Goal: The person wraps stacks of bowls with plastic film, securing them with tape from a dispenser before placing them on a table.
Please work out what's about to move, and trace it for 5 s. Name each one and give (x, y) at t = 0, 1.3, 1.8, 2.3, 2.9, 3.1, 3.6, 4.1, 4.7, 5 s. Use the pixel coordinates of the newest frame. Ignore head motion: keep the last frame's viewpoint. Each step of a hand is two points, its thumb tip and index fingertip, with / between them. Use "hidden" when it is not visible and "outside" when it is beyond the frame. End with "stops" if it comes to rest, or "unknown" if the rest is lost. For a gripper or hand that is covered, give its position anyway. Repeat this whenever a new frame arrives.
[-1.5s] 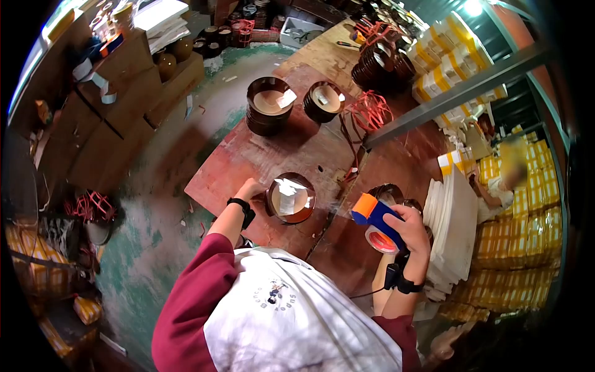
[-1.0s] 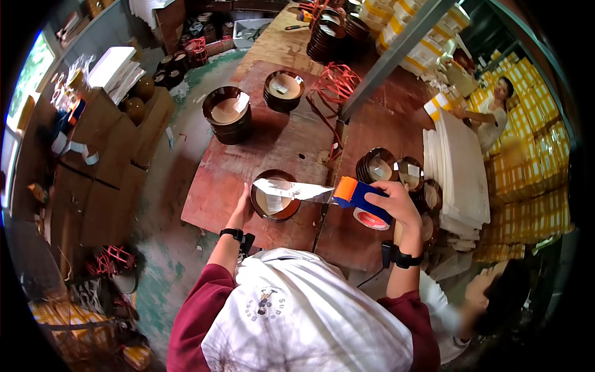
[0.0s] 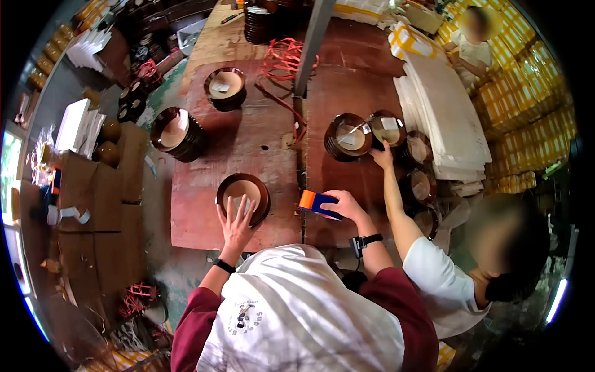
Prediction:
blue and orange tape dispenser: (320, 204) (304, 210) (297, 206) (302, 212) (288, 209) (265, 222) (293, 228) (310, 230) (318, 232) (333, 241)
stack of brown glazed bowls: (243, 200) (250, 169) (251, 167) (264, 167) (261, 171) (262, 171) (257, 168) (262, 166) (236, 167) (251, 176)
left hand: (259, 223)/(253, 200) (264, 173)/(267, 156) (257, 144)/(249, 148) (276, 167)/(274, 151) (264, 154)/(255, 146) (266, 154)/(255, 147) (278, 169)/(271, 145) (288, 176)/(274, 148) (217, 169)/(219, 163) (231, 187)/(235, 183)
right hand: (322, 206)/(321, 198) (312, 197)/(305, 202) (307, 191)/(299, 196) (311, 199)/(302, 204) (292, 192)/(286, 202) (260, 206)/(264, 213) (293, 212)/(291, 219) (314, 214)/(309, 221) (325, 218)/(318, 224) (339, 226)/(331, 233)

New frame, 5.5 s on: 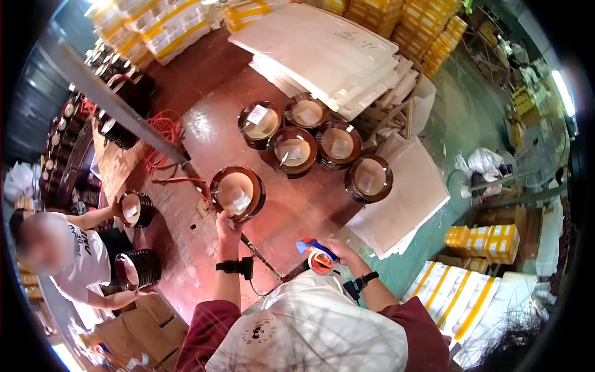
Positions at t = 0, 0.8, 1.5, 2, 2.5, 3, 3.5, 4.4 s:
blue and orange tape dispenser: (318, 256) (350, 260) (344, 256) (338, 255) (291, 266) (241, 276) (221, 279) (260, 282)
stack of brown glazed bowls: (237, 193) (315, 194) (320, 190) (322, 188) stops
stack of brown glazed bowls: (136, 209) (136, 209) (136, 209) (136, 209) (136, 209) (136, 209) (196, 254) (213, 264)
left hand: (230, 215)/(233, 208) (304, 208)/(301, 194) (309, 205)/(304, 194) (312, 203)/(304, 193) (216, 288)/(218, 283) (170, 271)/(175, 266) (179, 261)/(182, 260) (199, 281)/(198, 276)
right hand: (319, 240)/(315, 245) (358, 248)/(351, 251) (351, 243)/(345, 249) (343, 240)/(338, 245) (285, 250)/(286, 261) (228, 273)/(234, 270) (211, 277)/(211, 270) (254, 285)/(253, 273)

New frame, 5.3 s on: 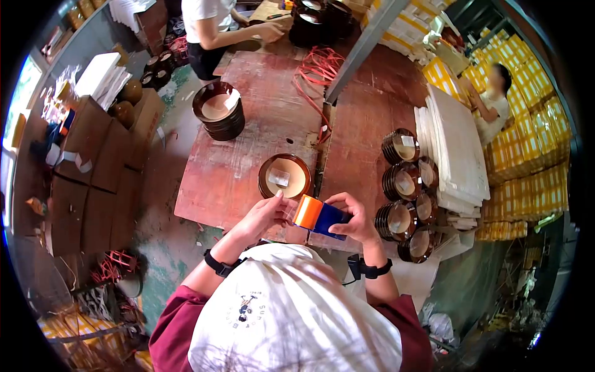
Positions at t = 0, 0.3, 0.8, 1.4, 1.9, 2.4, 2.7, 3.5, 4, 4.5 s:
blue and orange tape dispenser: (321, 218) (314, 218) (354, 203) (331, 165) (343, 178) (346, 182) (350, 187) (346, 193) stops
left hand: (279, 192)/(296, 208) (286, 203)/(285, 212) (217, 154)/(221, 159) (239, 170)/(241, 174) (259, 176)/(255, 182) (256, 173)/(251, 175) (248, 174)/(263, 170) (303, 206)/(304, 173) (300, 201)/(303, 176) (298, 201)/(302, 176)
right hand: (328, 231)/(328, 201) (321, 229)/(320, 201) (359, 207)/(361, 193) (330, 158)/(336, 152) (344, 171)/(347, 167) (349, 171)/(350, 170) (351, 178)/(352, 177) (349, 188)/(349, 185) (352, 193)/(350, 188) (351, 198)/(350, 190)

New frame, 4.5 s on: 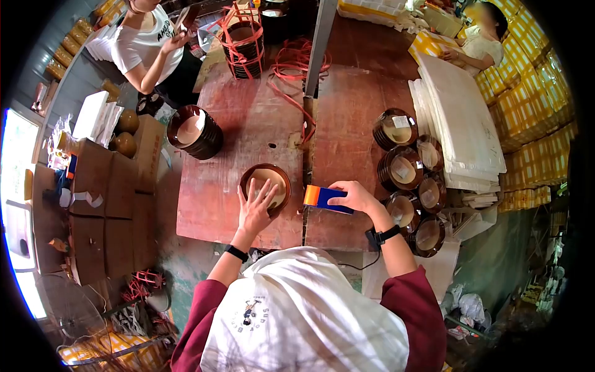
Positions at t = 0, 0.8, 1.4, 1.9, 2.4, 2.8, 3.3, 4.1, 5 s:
blue and orange tape dispenser: (328, 199) (335, 202) (342, 205) (355, 208) (349, 207) (312, 202) (315, 201) (317, 202) (298, 196)
left hand: (278, 211)/(276, 185) (279, 213)/(275, 190) (286, 203)/(298, 186) (287, 203)/(302, 185) (287, 203)/(302, 184) (287, 202)/(302, 183) (284, 207)/(285, 183) (267, 215)/(266, 199) (257, 183)/(246, 170)
right hand: (328, 202)/(330, 192) (334, 204)/(339, 194) (343, 209)/(345, 198) (355, 211)/(359, 201) (346, 207)/(355, 203) (308, 201)/(320, 198) (312, 201)/(324, 199) (316, 201)/(327, 199) (294, 195)/(305, 192)

